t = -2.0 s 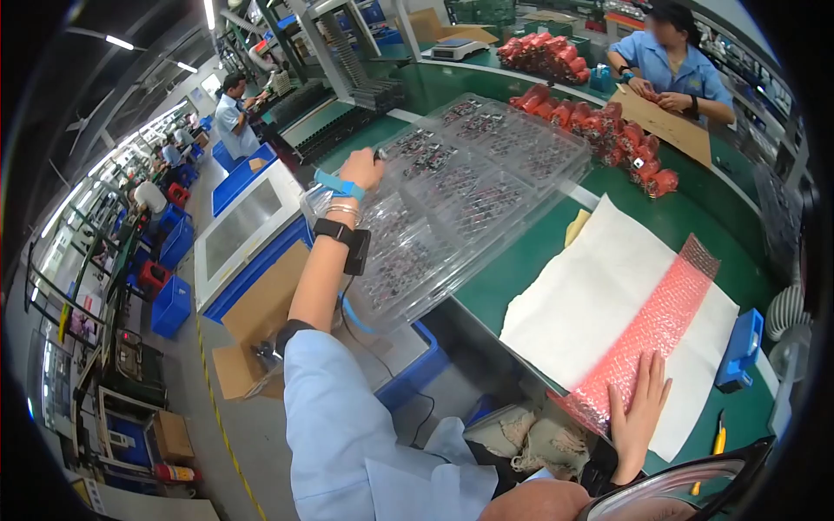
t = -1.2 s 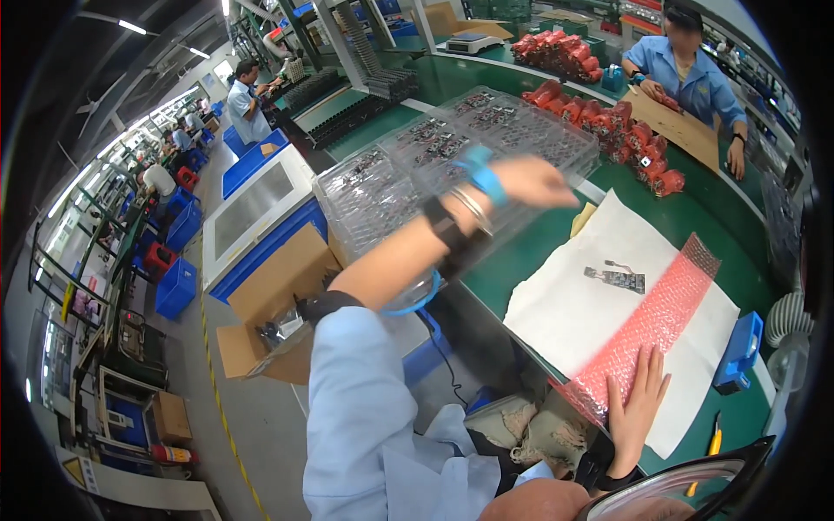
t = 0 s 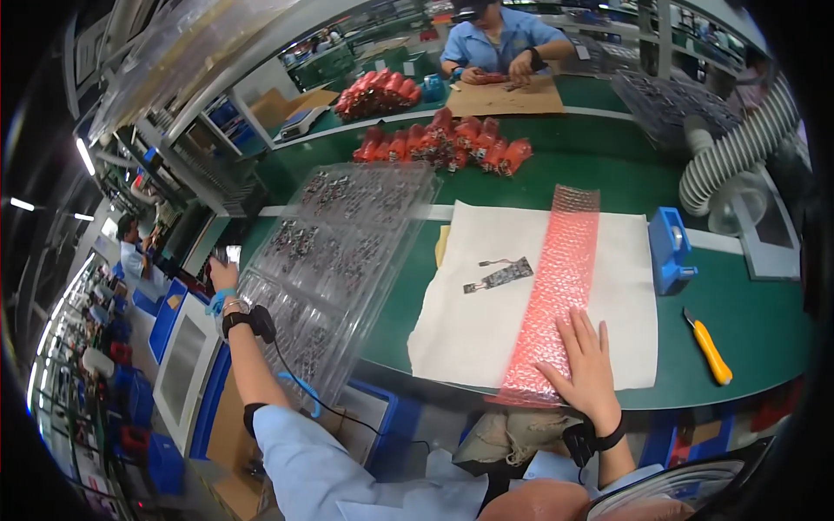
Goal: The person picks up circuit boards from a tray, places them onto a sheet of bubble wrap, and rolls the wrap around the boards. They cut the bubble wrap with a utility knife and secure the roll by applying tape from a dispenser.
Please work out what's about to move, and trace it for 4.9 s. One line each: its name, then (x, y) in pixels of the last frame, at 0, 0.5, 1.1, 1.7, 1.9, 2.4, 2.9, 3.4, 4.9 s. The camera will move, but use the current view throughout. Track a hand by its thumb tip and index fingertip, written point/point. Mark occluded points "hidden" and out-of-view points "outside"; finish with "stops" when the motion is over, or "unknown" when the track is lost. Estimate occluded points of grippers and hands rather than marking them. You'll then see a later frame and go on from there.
pink bubble wrap strip: (558, 289) (558, 289) (558, 289) (558, 289) (558, 289) (569, 315) (576, 315) (565, 327) (577, 343)
small black circuit board with wires: (229, 255) (499, 253) stops
small black circuit board with wires: hidden hidden hidden (288, 221) (344, 193) (485, 233) (494, 266) (476, 257) (566, 239)
small black circuit board with wires: hidden hidden hidden (294, 217) (352, 187) (476, 208) (481, 227) stops
left hand: (233, 259)/(218, 255) (493, 258)/(480, 241) (298, 230)/(285, 236) (299, 228)/(290, 229) (350, 202)/(340, 196) (473, 213)/(465, 213) (499, 247)/(500, 257) (489, 241)/(490, 251) (563, 257)/(551, 239)
right hand: (544, 365)/(565, 319) (540, 365)/(562, 319) (547, 363)/(565, 317) (544, 366)/(564, 320) (544, 364)/(564, 319) (568, 386)/(583, 340) (575, 309)/(605, 276) (559, 360)/(565, 301) (572, 384)/(583, 333)

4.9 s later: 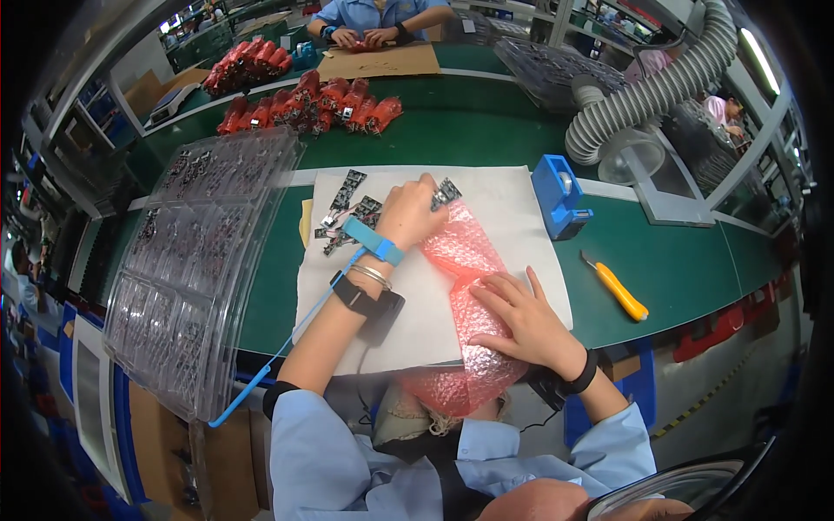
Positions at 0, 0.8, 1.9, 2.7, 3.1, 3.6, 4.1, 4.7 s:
small black circuit board with wires: (444, 194) (460, 212) (460, 214) (458, 211) (447, 217) (446, 214) (457, 226) hidden
left hand: (442, 212)/(427, 195) (457, 219)/(457, 204) (451, 225)/(455, 204) (450, 218)/(454, 201) (432, 219)/(428, 204) (433, 224)/(427, 214) (436, 228)/(439, 224) (463, 268)/(449, 239)

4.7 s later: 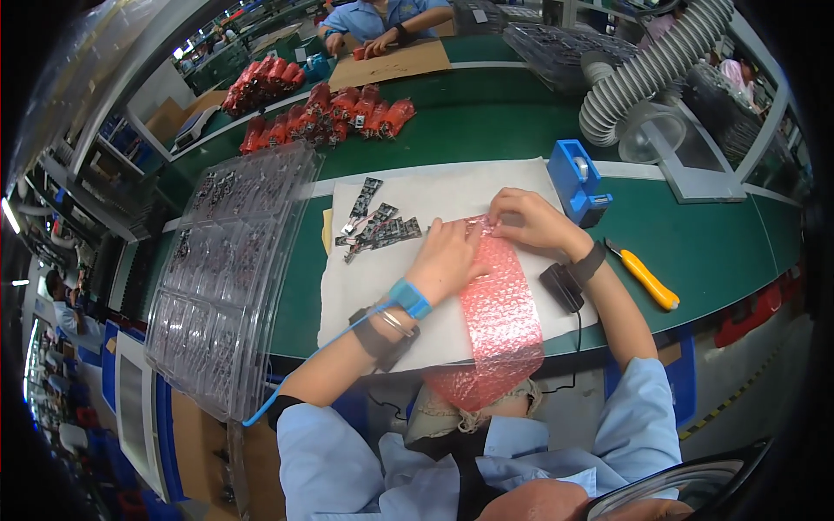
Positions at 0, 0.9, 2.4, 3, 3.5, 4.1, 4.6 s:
small black circuit board with wires: (366, 197) (363, 209) (475, 224) (475, 224) (474, 228) hidden hidden
left hand: (484, 265)/(469, 236) (497, 277)/(488, 239) (483, 270)/(476, 234) (468, 227)/(462, 216) (464, 235)/(457, 223) (476, 265)/(473, 248) (473, 256)/(463, 236)
right hand: (497, 234)/(496, 224) (378, 206)/(363, 199) (499, 233)/(489, 215) (498, 233)/(491, 220) (490, 236)/(487, 216) (499, 262)/(500, 243) (503, 253)/(493, 231)

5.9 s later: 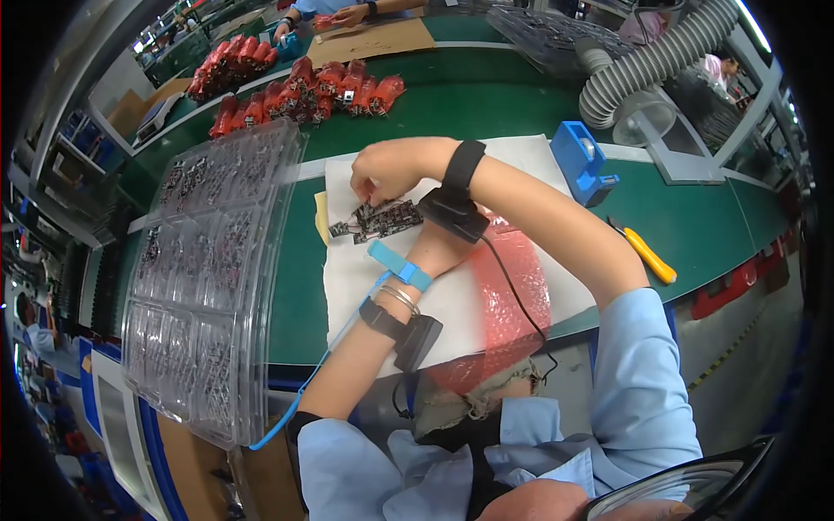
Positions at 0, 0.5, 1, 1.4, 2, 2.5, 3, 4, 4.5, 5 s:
pink bubble wrap strip: (511, 293) (512, 293) (512, 296) (506, 299) (502, 298) (499, 296) (483, 298) (480, 287) (477, 286) (475, 281)
small black circuit board with wires: (371, 207) (434, 151) (505, 210) (494, 217) (495, 220) (492, 215) (490, 219) hidden hidden hidden
left hand: (494, 235)/(489, 212) (493, 239)/(480, 214) (490, 237)/(472, 202) (487, 239)/(481, 207) (490, 236)/(488, 209) (485, 223)/(482, 207) (471, 227)/(473, 215) (472, 230)/(474, 208) (486, 233)/(476, 200) (410, 218)/(401, 192)
right hand: (380, 204)/(371, 199) (437, 152)/(436, 145) (525, 201)/(527, 229) (513, 206)/(513, 235) (518, 226)/(523, 226) (515, 216)/(511, 205) (508, 230)/(503, 220) (502, 227)/(503, 209) (505, 238)/(500, 215) (505, 237)/(501, 216)

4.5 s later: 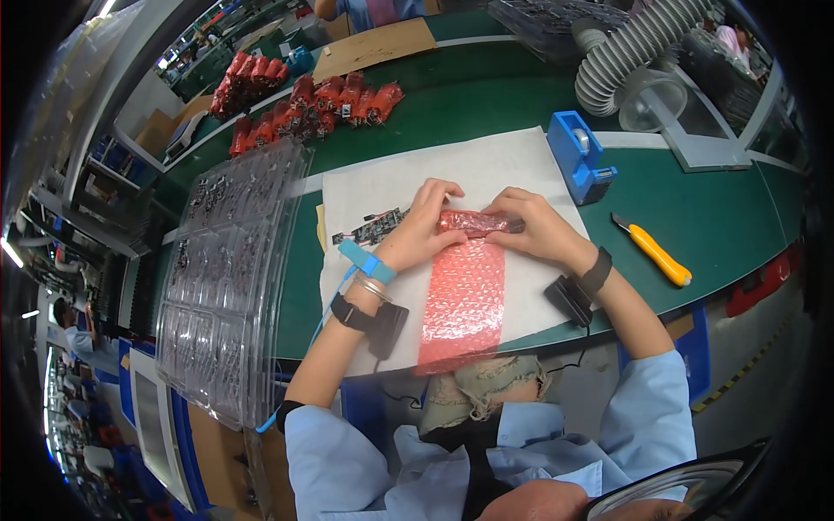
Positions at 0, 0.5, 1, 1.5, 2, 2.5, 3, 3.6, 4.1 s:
small black circuit board with wires: (373, 227) (383, 220) (344, 193) (474, 216) (482, 215) (470, 216) (472, 216) (469, 221) (471, 249)
left hand: (472, 237)/(462, 203) (400, 225)/(392, 200) (342, 189)/(346, 192) (469, 215)/(467, 211) (472, 217)/(467, 201) (455, 230)/(460, 211) (459, 231)/(461, 210) (448, 230)/(449, 217) (458, 263)/(450, 226)

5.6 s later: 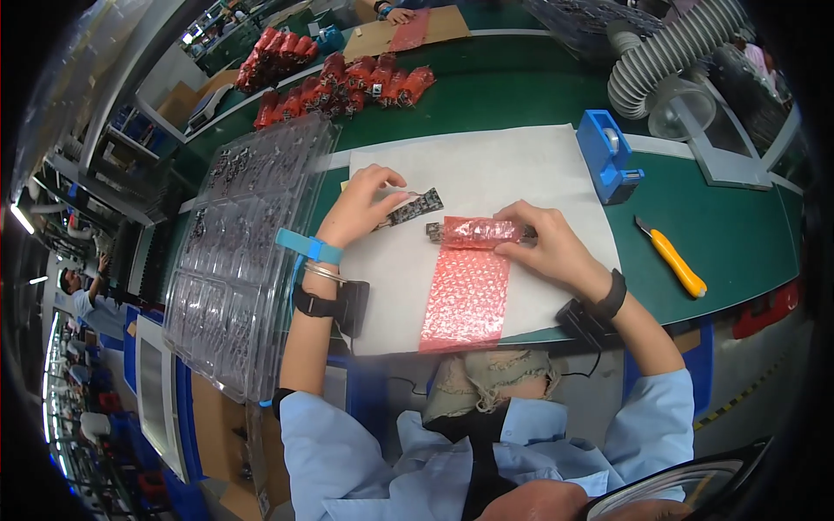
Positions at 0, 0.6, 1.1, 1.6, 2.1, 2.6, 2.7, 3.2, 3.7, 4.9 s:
small black circuit board with wires: (413, 208) (449, 209) (484, 227) (483, 227) (482, 222) (482, 224) (484, 223) (479, 226) (485, 226) (484, 214)
left hand: (408, 204)/(399, 185) (436, 224)/(430, 203) (473, 239)/(478, 216) (475, 216)/(475, 210) (467, 213)/(460, 206) (465, 221)/(463, 215) (465, 225)/(466, 218) (465, 235)/(473, 219) (467, 231)/(473, 221) (463, 219)/(470, 211)
right hand: (502, 249)/(502, 221) (500, 248)/(501, 219) (501, 245)/(494, 212) (500, 237)/(490, 211) (498, 232)/(491, 207) (497, 233)/(492, 212) (496, 232)/(491, 213) (497, 228)/(489, 210) (501, 216)/(497, 221) (505, 233)/(494, 192)

